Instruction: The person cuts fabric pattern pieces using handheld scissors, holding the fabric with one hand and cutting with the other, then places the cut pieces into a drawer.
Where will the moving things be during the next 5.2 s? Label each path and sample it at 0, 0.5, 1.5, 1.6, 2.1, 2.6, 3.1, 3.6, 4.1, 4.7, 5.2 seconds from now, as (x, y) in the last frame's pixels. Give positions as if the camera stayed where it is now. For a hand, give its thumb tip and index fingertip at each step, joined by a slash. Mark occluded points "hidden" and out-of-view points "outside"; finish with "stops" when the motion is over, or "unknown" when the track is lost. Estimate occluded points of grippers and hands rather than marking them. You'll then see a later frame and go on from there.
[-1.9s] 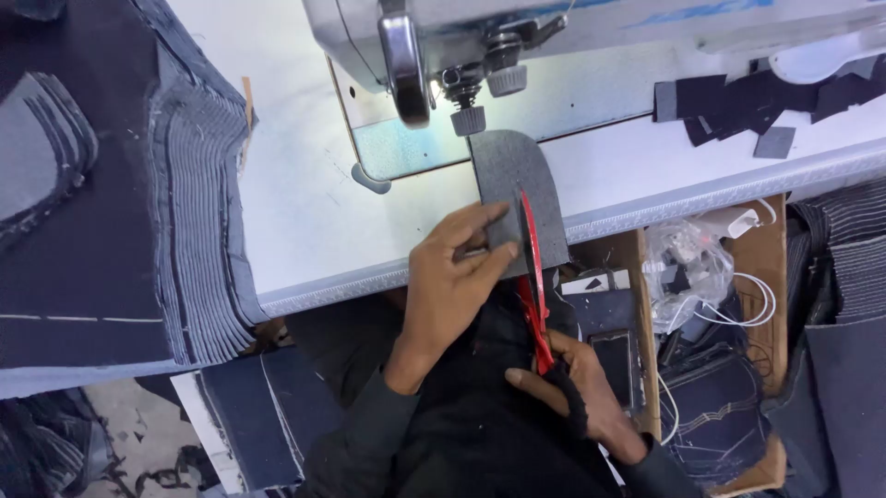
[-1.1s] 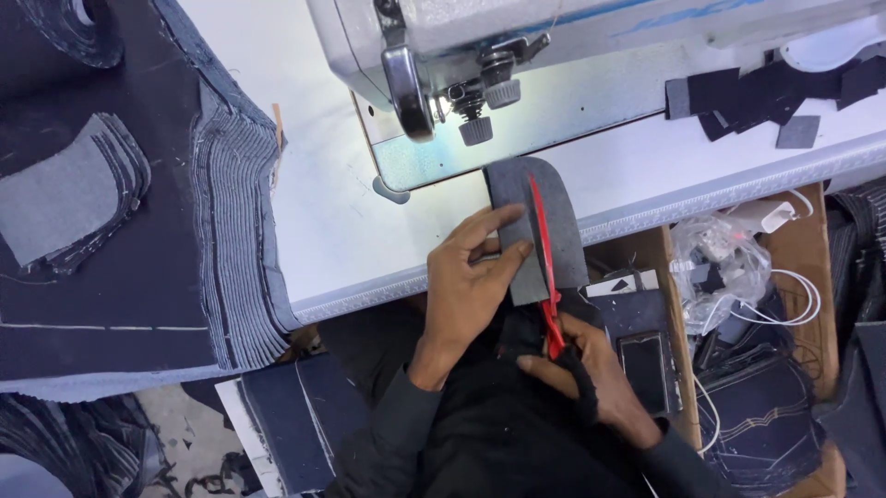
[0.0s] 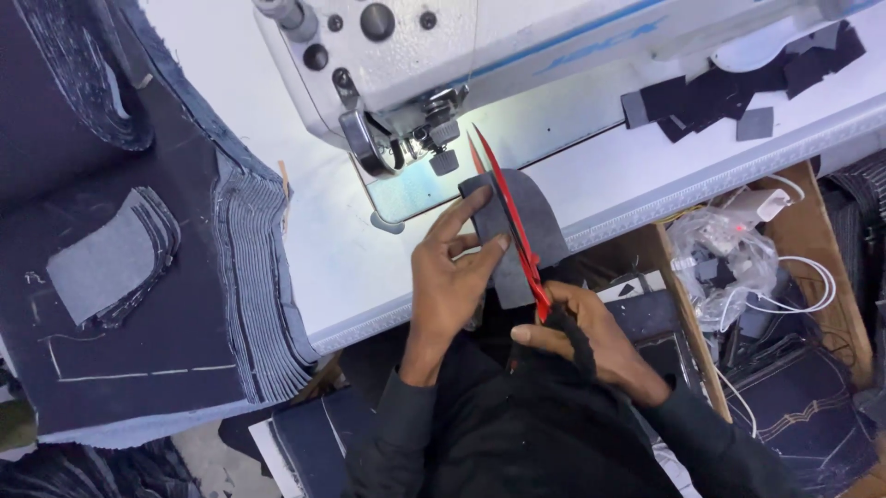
red scissors with black-wrapped handles: (532, 263) (563, 243) (717, 252) (709, 263) (712, 229) (713, 213) (716, 207) (718, 220) (705, 208) (715, 205) (716, 208)
straight grey fabric strip: (497, 241) (519, 210) (629, 154) (636, 160) (686, 141) (688, 136) (672, 132) (659, 145) (672, 144) (662, 132) (664, 124)
curved grey fabric piece: (534, 219) (512, 191) (470, 140) stops
left hand: (505, 240)/(485, 189) (524, 240)/(517, 201) (657, 144)/(638, 97) (668, 148)/(647, 111) (698, 139)/(680, 155) (697, 138)/(684, 148) (695, 116)/(687, 127) (688, 143)/(663, 122) (674, 147)/(672, 151) (682, 127)/(672, 135) (660, 135)/(649, 129)
right hand: (518, 335)/(548, 330) (544, 311)/(578, 316) (725, 308)/(721, 324) (711, 315)/(709, 319) (706, 285)/(719, 288) (704, 266)/(703, 262) (699, 269)/(706, 267) (711, 269)/(723, 293) (705, 264)/(690, 243) (692, 265)/(698, 268) (713, 252)/(716, 275)

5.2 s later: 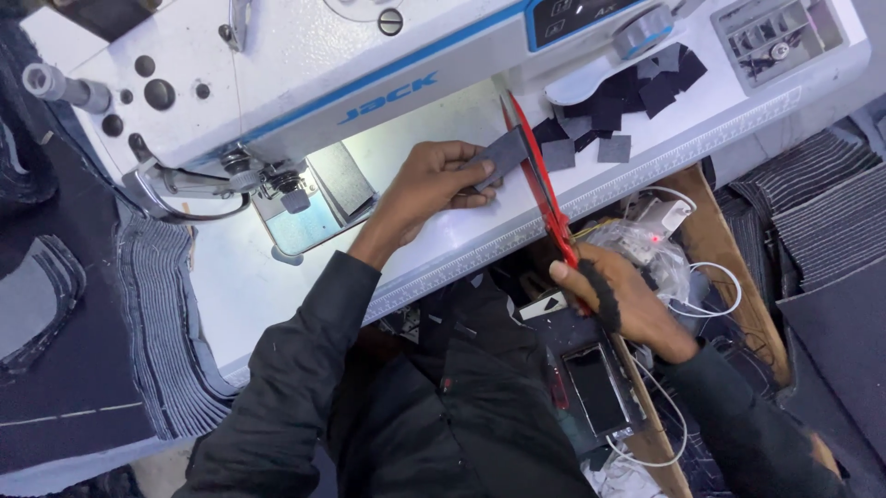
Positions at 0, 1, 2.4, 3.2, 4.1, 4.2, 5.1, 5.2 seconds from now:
red scissors with black-wrapped handles: (556, 227) (552, 236) (539, 230) (489, 127) stops
curved grey fabric piece: (342, 181) (342, 181) (342, 181) (350, 203) (378, 317) (371, 316) (331, 319) (328, 318)
left hand: (489, 166)/(493, 161) (486, 157)/(494, 157) (491, 170)/(497, 176) (368, 272)/(332, 224) (289, 305)/(346, 285) (285, 300)/(339, 283) (246, 301)/(307, 283) (246, 301)/(306, 283)
right hand: (555, 268)/(572, 289) (538, 292)/(549, 290) (523, 284)/(537, 284) (431, 260)/(442, 242) (402, 356)/(402, 369) (392, 359)/(396, 368) (354, 343)/(352, 329) (348, 341)/(348, 328)

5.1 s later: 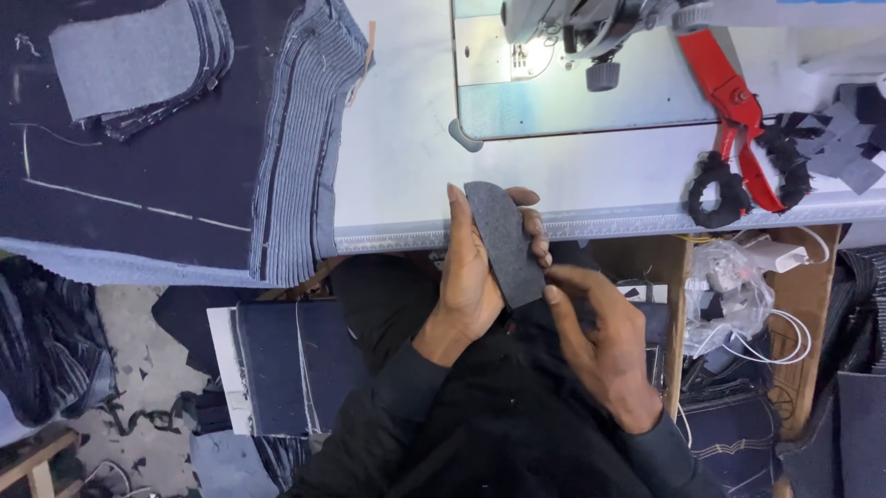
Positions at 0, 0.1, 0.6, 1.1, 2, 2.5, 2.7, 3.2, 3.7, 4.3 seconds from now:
red scissors with black-wrapped handles: (738, 105) (738, 105) (738, 105) (738, 105) (738, 105) (711, 122) (639, 221) (577, 324) (568, 317) (564, 314)
curved grey fabric piece: (504, 243) (503, 242) (504, 246) (536, 262) (537, 214) (536, 210) (542, 207) (566, 201) (560, 208) (567, 231)
left hand: (447, 188)/(532, 199) (446, 187)/(530, 198) (447, 185)/(531, 198) (539, 203)/(558, 225) (533, 261)/(536, 239) (530, 262)/(532, 235) (541, 261)/(541, 233) (573, 257)/(570, 225) (565, 260)/(563, 227) (571, 261)/(573, 226)
right hand: (549, 290)/(552, 273) (547, 286)/(552, 271) (546, 290)/(549, 285) (539, 293)/(543, 290) (670, 245)/(681, 245) (718, 200)/(721, 184) (613, 295)/(610, 283) (572, 387)/(574, 348) (548, 370)/(568, 370) (545, 360)/(567, 359)

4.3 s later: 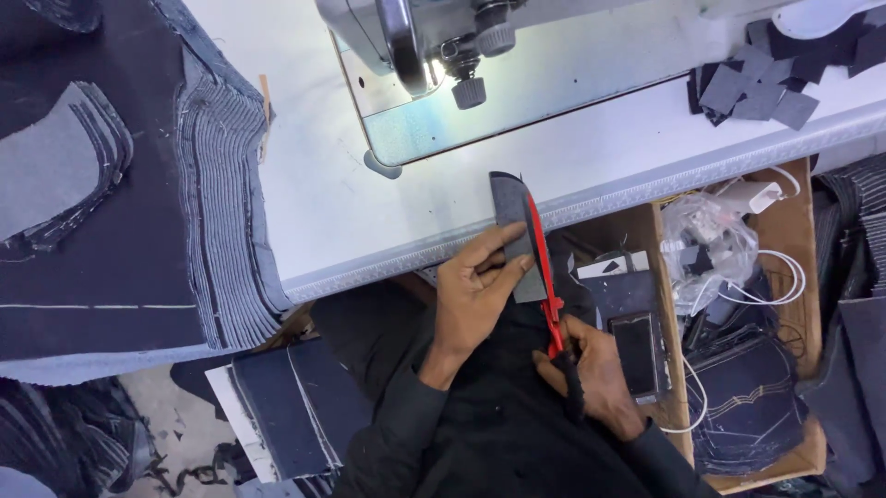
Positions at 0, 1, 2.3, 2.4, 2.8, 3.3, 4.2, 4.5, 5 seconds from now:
red scissors with black-wrapped handles: (552, 307) (573, 301) (588, 310) (585, 307) (569, 315) (564, 316) (580, 301) (610, 362) (576, 307)
curved grey fabric piece: (516, 235) (542, 283) (513, 282) (512, 280) (508, 287) (503, 284) (481, 293) (490, 272) (509, 270)
left hand: (526, 264)/(521, 229) (543, 289)/(536, 250) (538, 291)/(547, 279) (537, 288)/(549, 274) (533, 289)/(548, 273) (524, 296)/(539, 281) (494, 275)/(496, 276) (521, 240)/(520, 257) (546, 249)/(545, 265)
right hand: (535, 360)/(556, 354) (535, 351)/(571, 331) (571, 369)/(581, 335) (570, 374)/(589, 339) (550, 370)/(584, 370) (561, 371)/(562, 360) (577, 312)/(563, 313) (605, 455)/(599, 382) (568, 357)/(563, 338)

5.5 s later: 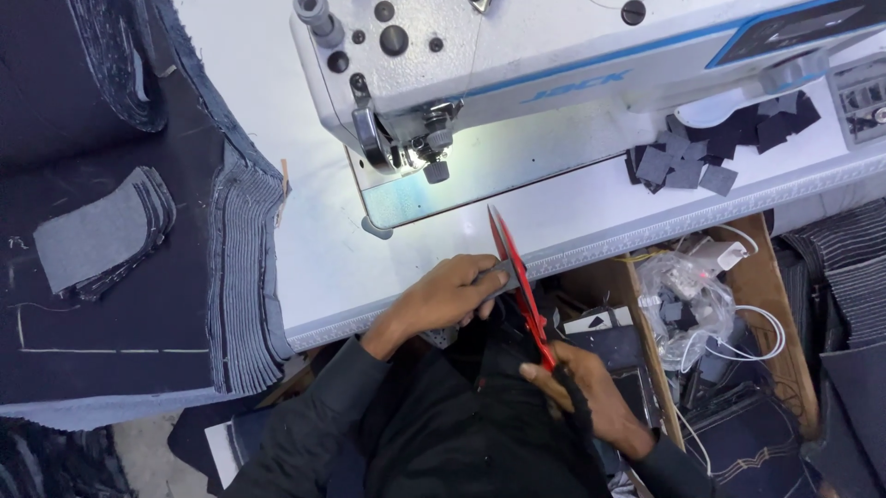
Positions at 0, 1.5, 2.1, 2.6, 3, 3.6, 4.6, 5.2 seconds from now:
red scissors with black-wrapped handles: (534, 321) (580, 287) (590, 329) (648, 286) (657, 247) (666, 255) (659, 234) (659, 240)
curved grey fabric piece: (479, 293) (403, 296) (537, 260) (617, 220) (636, 187) (599, 164) (615, 165) (609, 162)
left hand: (504, 275)/(502, 293) (418, 284)/(429, 280) (553, 257)/(547, 251) (621, 213)/(615, 228) (642, 187)/(632, 202) (617, 154)/(609, 152) (626, 171)/(622, 186) (606, 165)/(600, 176)
right hand: (523, 369)/(543, 384) (582, 333)/(615, 333) (593, 384)/(594, 384) (639, 332)/(644, 342) (641, 300)/(644, 294) (659, 287)/(661, 310) (634, 292)/(646, 293) (648, 277)/(653, 303)

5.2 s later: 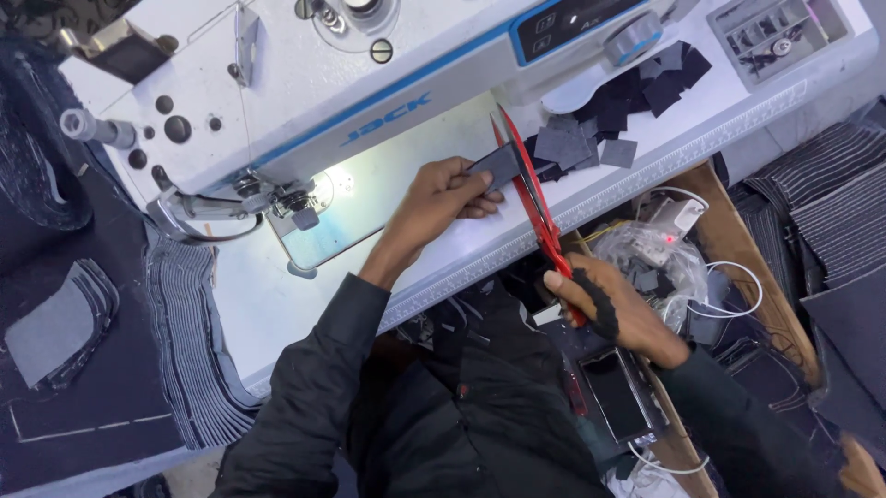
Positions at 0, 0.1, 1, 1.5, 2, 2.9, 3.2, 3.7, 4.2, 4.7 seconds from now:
red scissors with black-wrapped handles: (550, 238) (547, 239) (542, 237) (515, 238) (465, 178) (468, 167) stops
curved grey fabric piece: (493, 169) (494, 170) (501, 173) (434, 344) hidden hidden hidden hidden hidden hidden
grey and navy denim pocket piece: (50, 332) (50, 332) (50, 332) (50, 332) (50, 332) (45, 342) (53, 336) (220, 364) (318, 378) (316, 370)
left hand: (487, 174)/(492, 182) (489, 175)/(496, 182) (503, 172)/(506, 187) (426, 346)/(428, 359) (86, 345)/(53, 337) (88, 345)/(75, 340) (80, 349)/(73, 335) (183, 365)/(189, 329) (279, 353)/(318, 313) (313, 350)/(338, 312)
right hand: (550, 276)/(568, 298) (546, 279)/(569, 297) (533, 297)/(554, 295) (510, 296)/(547, 287) (473, 253)/(486, 221) (404, 362)/(405, 338) (403, 367)/(401, 344) (302, 374)/(302, 336) (319, 360)/(323, 335) (351, 350)/(348, 329)

